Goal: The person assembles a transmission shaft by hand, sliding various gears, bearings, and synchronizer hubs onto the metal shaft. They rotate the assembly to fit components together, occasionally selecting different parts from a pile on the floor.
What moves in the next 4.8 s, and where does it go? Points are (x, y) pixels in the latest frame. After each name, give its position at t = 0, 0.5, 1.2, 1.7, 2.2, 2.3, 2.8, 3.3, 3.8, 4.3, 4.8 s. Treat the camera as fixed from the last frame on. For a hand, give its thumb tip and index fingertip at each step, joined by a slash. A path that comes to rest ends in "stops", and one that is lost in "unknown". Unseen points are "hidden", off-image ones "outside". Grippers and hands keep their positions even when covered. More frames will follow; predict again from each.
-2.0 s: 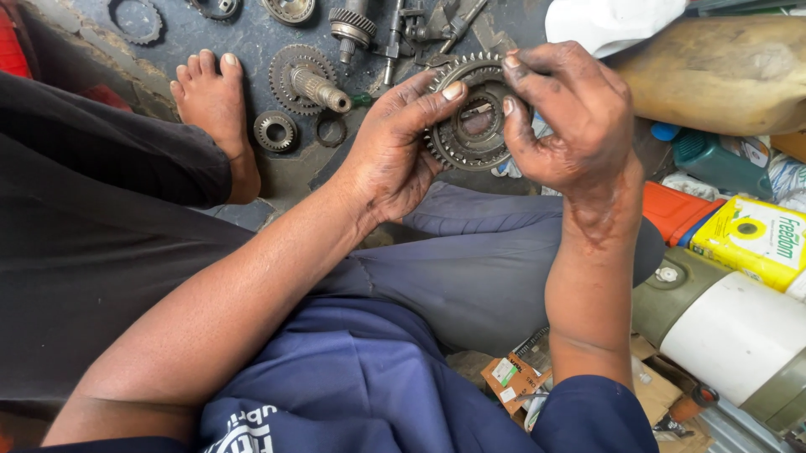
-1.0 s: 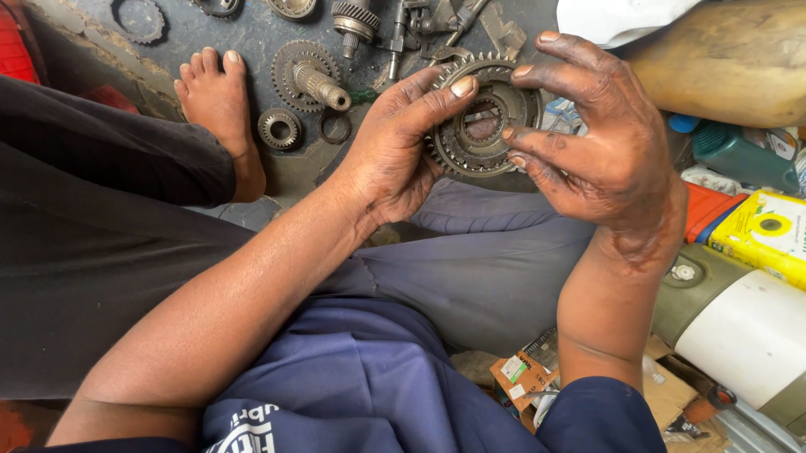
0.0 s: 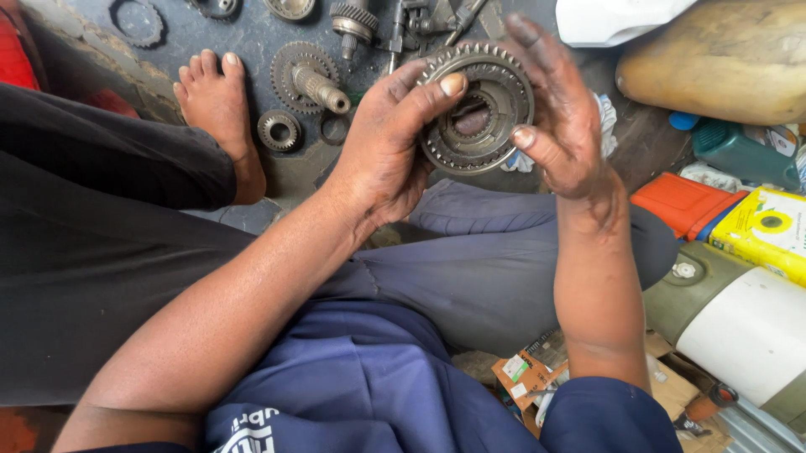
large toothed synchronizer hub gear: (475, 109) (466, 111) (467, 112) (463, 108) (461, 108) (461, 109) (456, 100) (458, 90) (469, 79) stops
left hand: (452, 82)/(471, 68) (445, 110)/(471, 58) (467, 126)/(474, 67) (445, 89)/(459, 52) (440, 87)/(459, 63) (443, 81)/(455, 68) (448, 79)/(450, 57) (442, 87)/(448, 46) (403, 47)/(454, 43) (405, 46)/(450, 47) (403, 40)/(454, 43)
right hand: (515, 136)/(517, 26) (502, 143)/(504, 51) (505, 137)/(500, 63) (491, 145)/(500, 43) (491, 135)/(495, 54) (494, 129)/(494, 52) (494, 102)/(482, 37) (484, 132)/(500, 31) (461, 131)/(498, 45) (465, 130)/(467, 121) (474, 140)/(475, 121)

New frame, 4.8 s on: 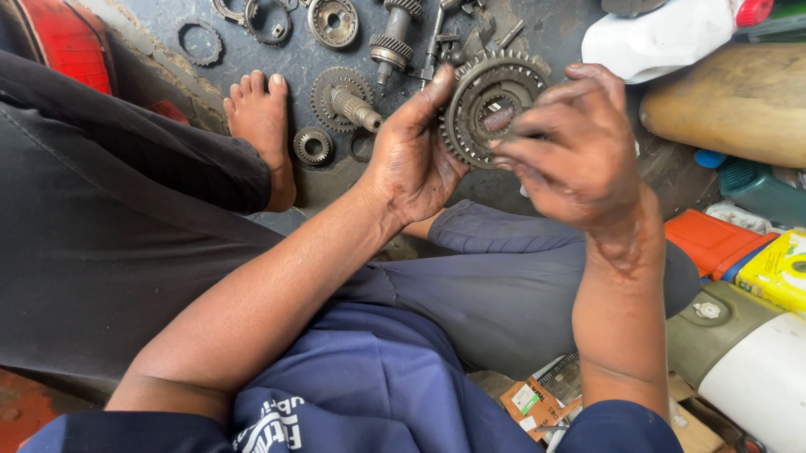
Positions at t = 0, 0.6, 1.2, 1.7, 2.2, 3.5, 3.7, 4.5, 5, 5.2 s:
large toothed synchronizer hub gear: (497, 109) (495, 112) (492, 115) (505, 126) (485, 117) hidden hidden (472, 25) (506, 74) (504, 73)
thin dark metal ring: (363, 146) (363, 146) (363, 146) (363, 146) (363, 146) (363, 146) (363, 146) (521, 161) (510, 66) (505, 72)
left hand: (439, 72)/(486, 76) (454, 74)/(489, 78) (468, 91)/(486, 75) (480, 93)/(503, 102) (441, 82)/(476, 99) unknown
right hand: (500, 165)/(503, 147) (525, 140)/(506, 129) (518, 148)/(506, 138) (543, 142)/(522, 136) (506, 125)/(501, 76) (471, 158)/(452, 133) (419, 168)/(408, 157) (507, 175)/(504, 155) (496, 116)/(509, 100) (489, 129)/(492, 106)

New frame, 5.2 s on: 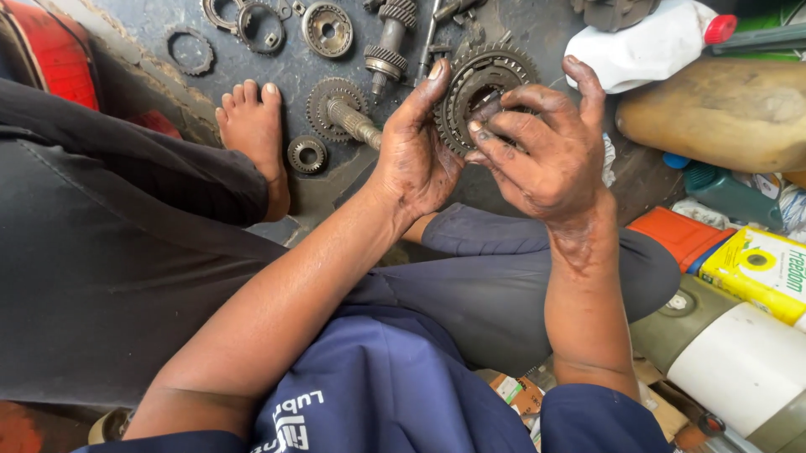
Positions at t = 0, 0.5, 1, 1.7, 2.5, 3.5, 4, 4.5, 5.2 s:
large toothed synchronizer hub gear: (486, 103) (493, 105) (498, 112) (493, 113) (476, 92) (413, 52) (459, 83) (489, 109) (487, 105)
thin dark metal ring: (487, 106) hidden hidden (504, 113) (541, 43) outside stops
dark synchronizer ring with lugs: (261, 28) (261, 28) (261, 28) (261, 28) (261, 28) (237, 43) (599, 26) (529, 134) (507, 119)
left hand: (433, 69)/(477, 74) (467, 90)/(488, 75) (487, 105)/(495, 82) (457, 71)/(491, 77) (443, 62)/(472, 63) (370, 29)/(407, 18) (407, 54)/(446, 46) (438, 68)/(480, 72) (443, 72)/(477, 73)
right hand: (471, 155)/(475, 134) (484, 154)/(526, 79) (511, 135)/(544, 61) (498, 150)/(505, 137) (545, 27)/(536, 33) (275, 53)/(258, 33) (556, 50)/(577, 26) (500, 152)/(490, 144) (497, 147)/(476, 145)

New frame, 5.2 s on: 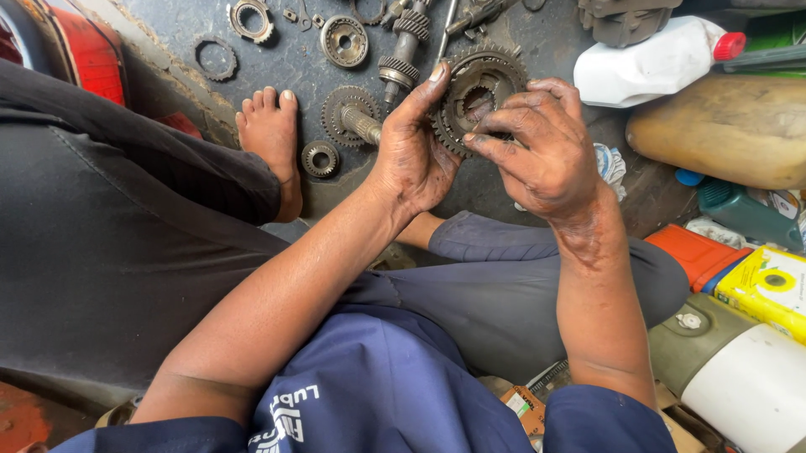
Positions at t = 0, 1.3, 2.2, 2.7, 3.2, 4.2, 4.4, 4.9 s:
large toothed synchronizer hub gear: (480, 103) (473, 105) (482, 109) (485, 102) (484, 95) (477, 93) stops
left hand: (436, 72)/(470, 73) (441, 77)/(468, 77) (471, 111)/(490, 62) (483, 110)/(495, 54) (482, 94)/(496, 48) (457, 73)/(489, 47) (457, 81)/(489, 39) (457, 85)/(473, 49)
right hand: (490, 144)/(469, 142) (520, 103)/(516, 72) (523, 119)/(535, 47) (518, 115)/(519, 64) (520, 106)/(518, 57) (515, 95)/(509, 64) (503, 101)/(510, 49) (502, 93)/(507, 57)

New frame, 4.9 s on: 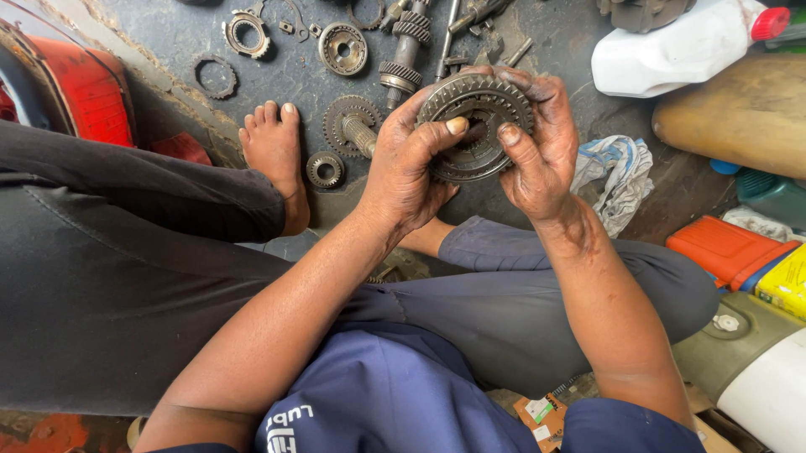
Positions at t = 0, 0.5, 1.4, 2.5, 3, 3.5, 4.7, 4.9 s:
large toothed synchronizer hub gear: (475, 127) (473, 118) (476, 110) (482, 114) (487, 111) (467, 112) (574, 188) (573, 191)
left hand: (455, 126)/(473, 81) (435, 94)/(466, 84) (441, 86)/(460, 67) (418, 79)/(469, 76) (462, 110)/(474, 68) (440, 95)/(454, 70) (516, 210)/(542, 179) (515, 209)/(543, 181)
right hand: (505, 129)/(510, 90) (518, 120)/(498, 61) (514, 126)/(498, 56) (515, 133)/(496, 60) (520, 129)/(501, 64) (512, 133)/(507, 58) (542, 198)/(615, 205) (549, 194)/(614, 206)

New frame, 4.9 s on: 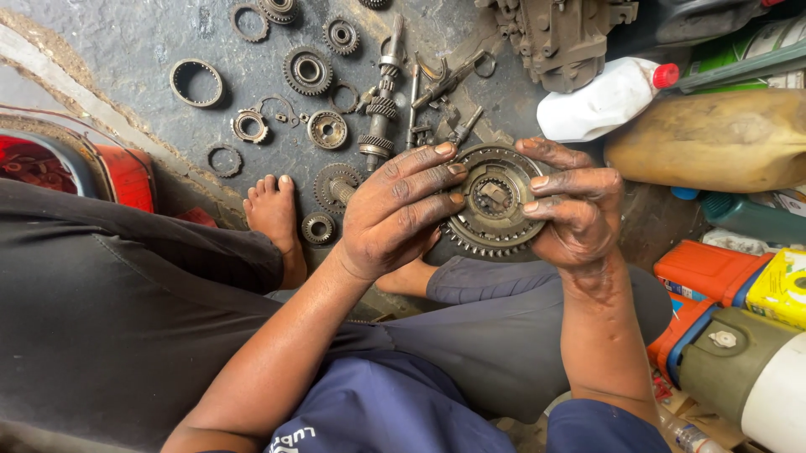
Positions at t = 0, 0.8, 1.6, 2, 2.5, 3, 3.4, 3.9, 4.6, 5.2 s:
large toothed synchronizer hub gear: (492, 199) (472, 192) (474, 183) (473, 169) (463, 171) (461, 169) (463, 167) (464, 168) (460, 188) (460, 186)
left hand: (448, 220)/(457, 192) (454, 204)/(440, 175) (452, 186)/(438, 171) (451, 176)/(438, 166) (445, 177)/(433, 166) (442, 165)/(442, 174) (444, 169)/(436, 165) (449, 170)/(435, 165) (451, 168)/(454, 180) (446, 168)/(448, 184)
right hand: (486, 208)/(526, 206) (493, 210)/(490, 174) (496, 186)/(490, 158) (494, 162)/(484, 144) (484, 157)/(470, 145) (485, 151)/(463, 154) (488, 150)/(468, 151) (482, 149)/(468, 147) (470, 171)/(455, 157) (470, 171)/(455, 155)

